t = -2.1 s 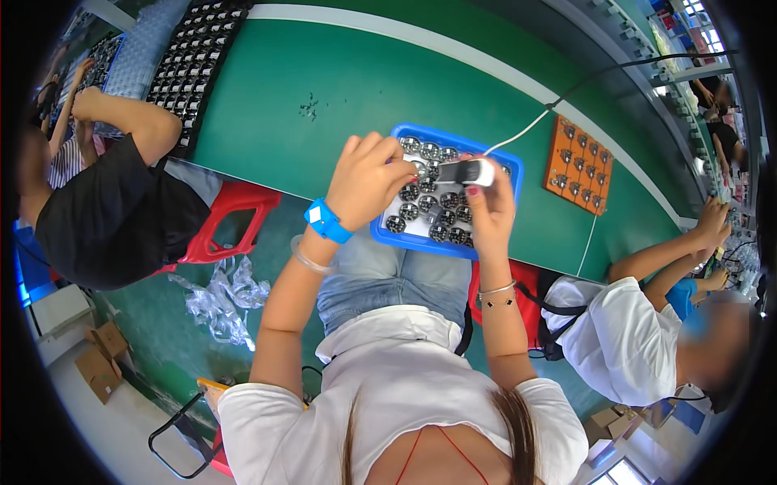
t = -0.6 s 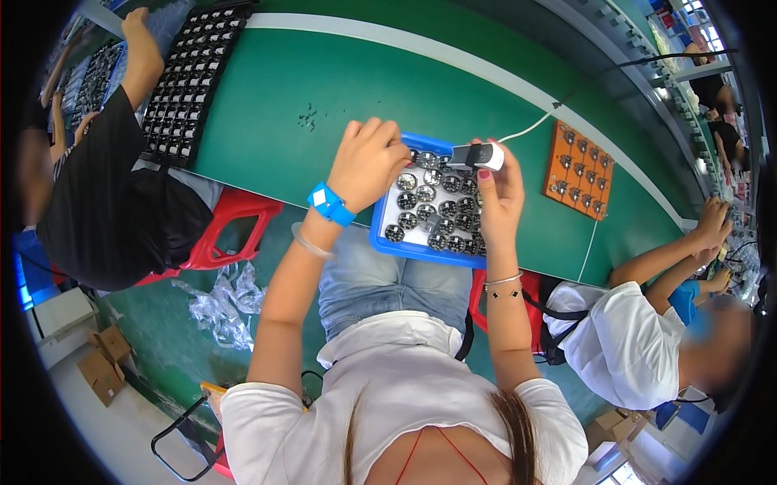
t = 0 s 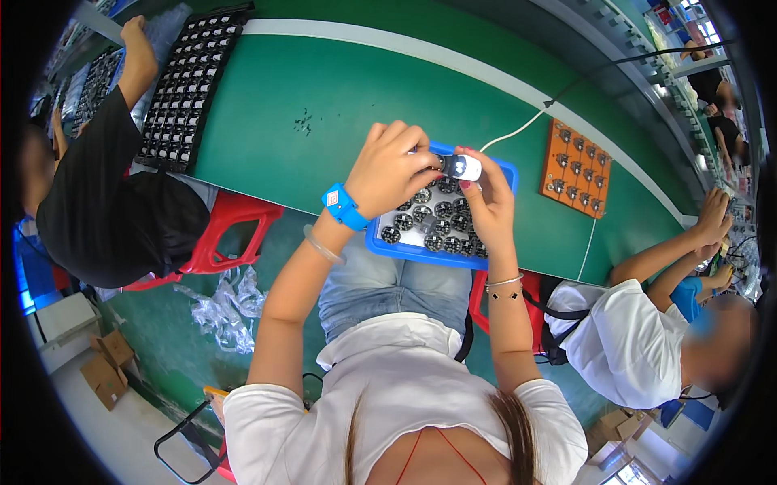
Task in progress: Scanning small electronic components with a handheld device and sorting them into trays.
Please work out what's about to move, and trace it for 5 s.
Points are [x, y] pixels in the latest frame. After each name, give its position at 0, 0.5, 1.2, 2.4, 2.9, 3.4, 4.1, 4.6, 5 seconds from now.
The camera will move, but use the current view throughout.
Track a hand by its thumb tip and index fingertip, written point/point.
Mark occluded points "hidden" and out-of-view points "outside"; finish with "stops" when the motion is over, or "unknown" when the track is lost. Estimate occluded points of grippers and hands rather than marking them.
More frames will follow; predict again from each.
white corded handheld tester: [461, 167] [506, 168] [493, 170] [608, 205] [617, 195] [611, 200] [588, 160] [536, 193] [538, 183]
blue tray of round components: [437, 206] [437, 206] [437, 206] [443, 204] [448, 114] [483, 29] [466, 22] stops
orange fixture board: [577, 169] [577, 169] [577, 169] [577, 169] [577, 169] [577, 169] [519, 150] [470, 170] [455, 190]
left hand: [433, 176]/[429, 169] [440, 170]/[436, 163] [451, 180]/[450, 169] [429, 223]/[432, 153] [435, 168]/[434, 97] [474, 55]/[480, 6] [515, 100]/[515, 105] [410, 190]/[414, 158] [406, 234]/[407, 215]
right hand: [460, 179]/[464, 151] [507, 180]/[516, 153] [502, 180]/[507, 153] [613, 216]/[615, 204] [618, 202]/[626, 203] [612, 208]/[621, 208] [591, 171]/[598, 163] [541, 206]/[554, 195] [545, 195]/[556, 177]

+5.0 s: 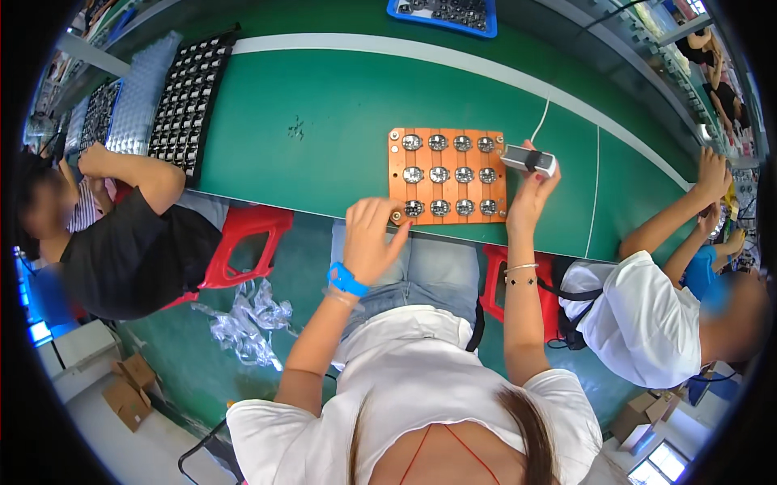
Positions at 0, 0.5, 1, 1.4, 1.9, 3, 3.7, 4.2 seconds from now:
white corded handheld tester: [529, 160] [458, 213] [494, 203] [484, 209] [515, 204] [539, 204] [546, 189] [518, 173]
left hand: [404, 224]/[402, 205] [431, 225]/[429, 200] [432, 218]/[435, 196] [456, 221]/[457, 196] [465, 215]/[471, 193] [485, 213]/[496, 190] [496, 195]/[501, 174] [494, 181]/[501, 157]
right hand: [537, 171]/[547, 152] [461, 222]/[465, 190] [488, 213]/[502, 180] [479, 219]/[489, 185] [510, 214]/[524, 180] [535, 213]/[548, 183] [545, 198]/[557, 172] [518, 183]/[525, 154]

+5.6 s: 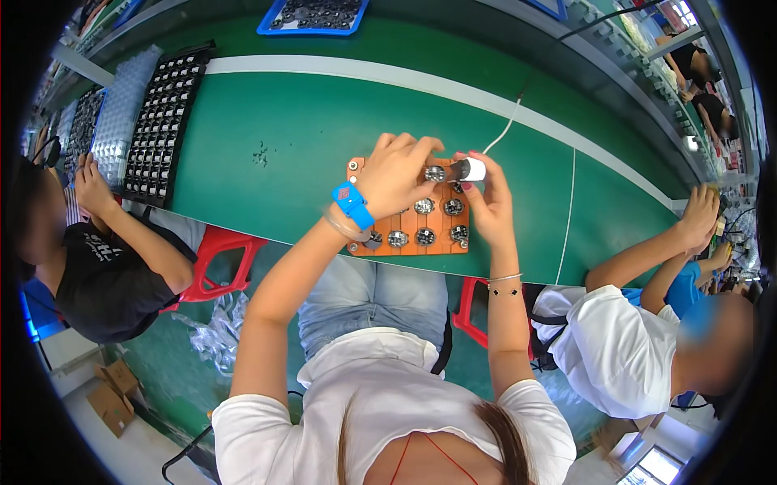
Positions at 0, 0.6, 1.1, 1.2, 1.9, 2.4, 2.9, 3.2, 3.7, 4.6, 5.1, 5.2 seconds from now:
white corded handheld tester: [465, 171] [484, 196] [474, 200] [488, 199] [455, 202] [460, 181] [472, 168] [452, 175] [438, 174] [449, 196] [420, 206] [420, 207]
small round circuit component: [372, 205] [372, 205] [372, 205] [372, 205] [372, 205] [372, 205] [372, 205] [372, 205] [372, 205] [371, 204] [388, 205] [389, 206]
small round circuit component: [370, 171] [370, 171] [370, 171] [370, 171] hidden hidden hidden [375, 170] [388, 176] [371, 169] stops
left hand: [429, 182]/[440, 149] [426, 209]/[428, 190] [428, 210]/[431, 188] [421, 210]/[423, 189] [410, 214]/[412, 184] [403, 179]/[409, 150] [398, 177]/[408, 136] [375, 179]/[384, 138] [393, 193]/[398, 140] [375, 201]/[373, 173] [390, 217]/[389, 190] [394, 216]/[394, 189]
right hand: [462, 182]/[470, 153] [482, 207]/[494, 178] [473, 212]/[484, 183] [485, 210]/[498, 182] [456, 214]/[464, 184] [459, 194]/[468, 165] [466, 183]/[481, 150] [450, 190]/[461, 156] [433, 189]/[441, 155] [449, 208]/[461, 174] [421, 218]/[423, 187] [420, 218]/[421, 187]

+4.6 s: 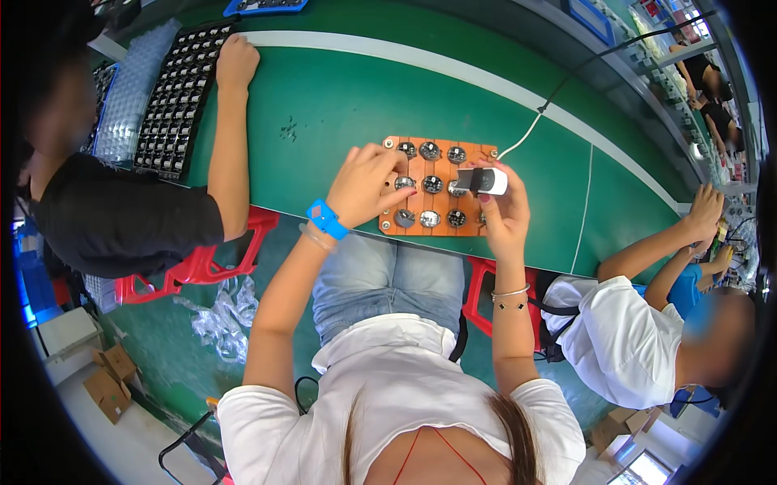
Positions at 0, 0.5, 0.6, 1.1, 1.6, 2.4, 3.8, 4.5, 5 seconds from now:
white corded handheld tester: [482, 181] [452, 189] [453, 189] [530, 188] [528, 220] [514, 229] [452, 174] [459, 177] [472, 181]
orange fixture board: [438, 187] [438, 187] [438, 187] [439, 186] [443, 151] [468, 10] [470, 1] stops
small round circuit component: [404, 184] [424, 185] [426, 186] [408, 163] [408, 163] hidden hidden hidden hidden
left hand: [406, 182]/[405, 155] [422, 198]/[423, 171] [426, 198]/[430, 170] [408, 205]/[400, 160] [432, 204]/[420, 144] [443, 37]/outside [435, 184]/[439, 159] [446, 188]/[448, 165] unknown
right hand: [481, 192]/[494, 160] [453, 201]/[456, 170] [452, 200]/[455, 170] [525, 200]/[544, 179] [523, 228]/[543, 216] [508, 238]/[526, 227] [455, 182]/[464, 152] [464, 191]/[467, 162] [473, 193]/[480, 168]

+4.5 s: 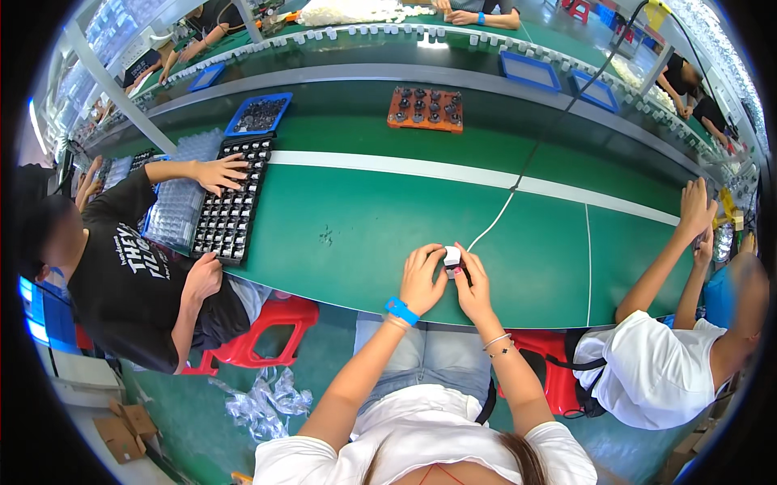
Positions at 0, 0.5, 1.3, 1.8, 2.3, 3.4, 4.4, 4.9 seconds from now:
white corded handheld tester: [452, 259] [463, 261] [480, 267] [480, 280] [480, 289] hidden [513, 285] [525, 286]
right hand: [457, 270]/[456, 246] [466, 271]/[469, 248] [481, 276]/[485, 254] [481, 290]/[485, 267] unknown

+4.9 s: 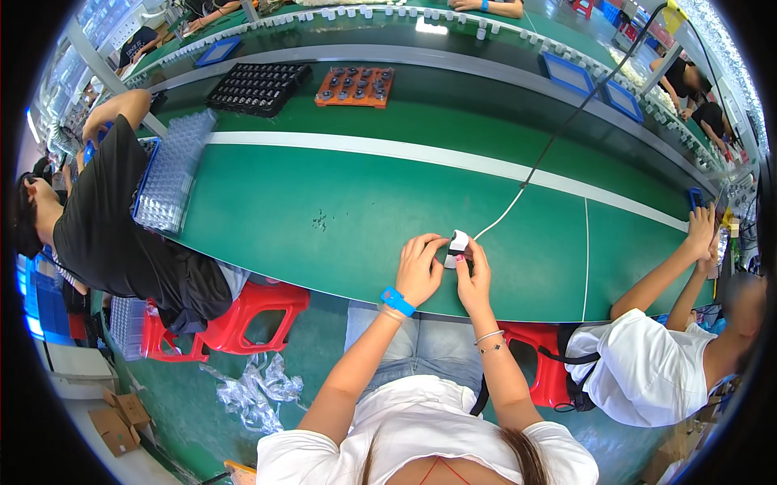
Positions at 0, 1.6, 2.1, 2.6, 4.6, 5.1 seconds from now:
white corded handheld tester: [456, 249] [481, 249] [488, 250] [494, 251] hidden [526, 252]
left hand: [435, 260]/[444, 240] [460, 261]/[469, 242] unknown
right hand: [457, 257]/[462, 235] [482, 257]/[487, 237] [489, 258]/[494, 238] [495, 259]/[500, 238] unknown

